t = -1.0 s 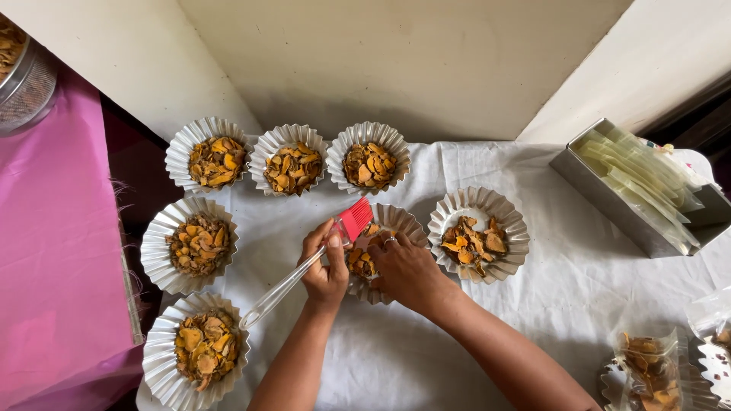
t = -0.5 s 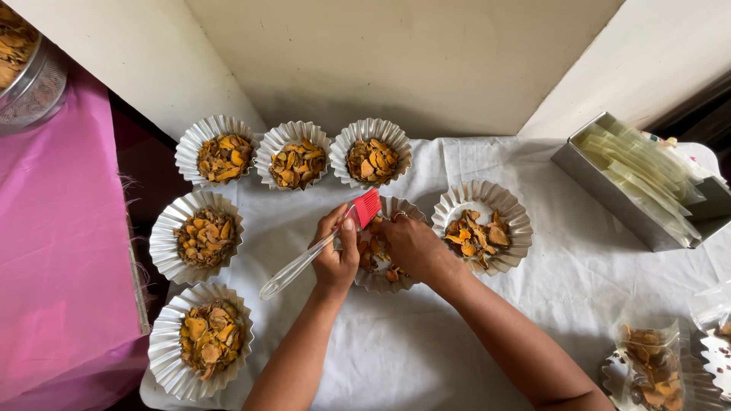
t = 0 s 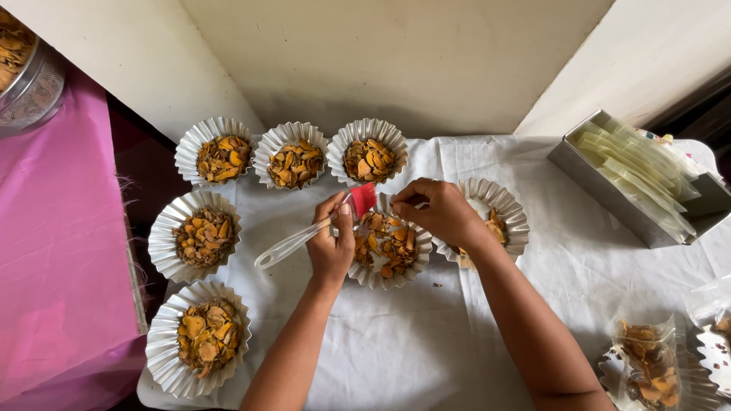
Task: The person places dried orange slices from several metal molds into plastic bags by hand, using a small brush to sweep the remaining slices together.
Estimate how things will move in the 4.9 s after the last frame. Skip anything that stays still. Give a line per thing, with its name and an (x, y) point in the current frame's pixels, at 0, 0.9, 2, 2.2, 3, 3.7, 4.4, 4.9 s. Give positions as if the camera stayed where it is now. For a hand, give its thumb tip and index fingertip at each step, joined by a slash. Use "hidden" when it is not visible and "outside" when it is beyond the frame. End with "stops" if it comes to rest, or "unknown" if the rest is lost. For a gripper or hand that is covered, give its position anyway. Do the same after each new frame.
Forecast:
red silicone brush with clear handle: (323, 225) (322, 239) (328, 240) (333, 249) (333, 246) (329, 245) (326, 248) (322, 245)
dried orange slice: hidden hidden (394, 224) (396, 208) (438, 208) hidden hidden hidden
left hand: (345, 208)/(344, 193) (342, 218)/(344, 203) (347, 219)/(347, 205) (353, 231)/(352, 215) (352, 225)/(354, 209) (349, 223)/(349, 207) (346, 228)/(348, 213) (340, 226)/(340, 210)
right hand: (399, 210)/(397, 204) (442, 194)/(439, 193) (391, 229)/(391, 222) (396, 217)/(391, 211) (437, 197)/(432, 192) (399, 252)/(399, 247) (421, 202)/(422, 195) (392, 248)/(390, 232)

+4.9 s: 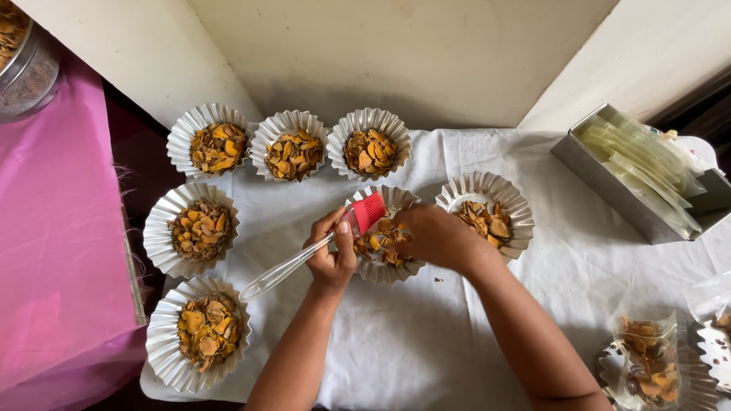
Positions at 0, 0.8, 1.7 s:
left hand: (341, 223)/(341, 206) (351, 230)/(352, 216) (346, 223)/(347, 210)
right hand: (394, 245)/(391, 228) (388, 216)/(383, 204) (418, 228)/(415, 212)

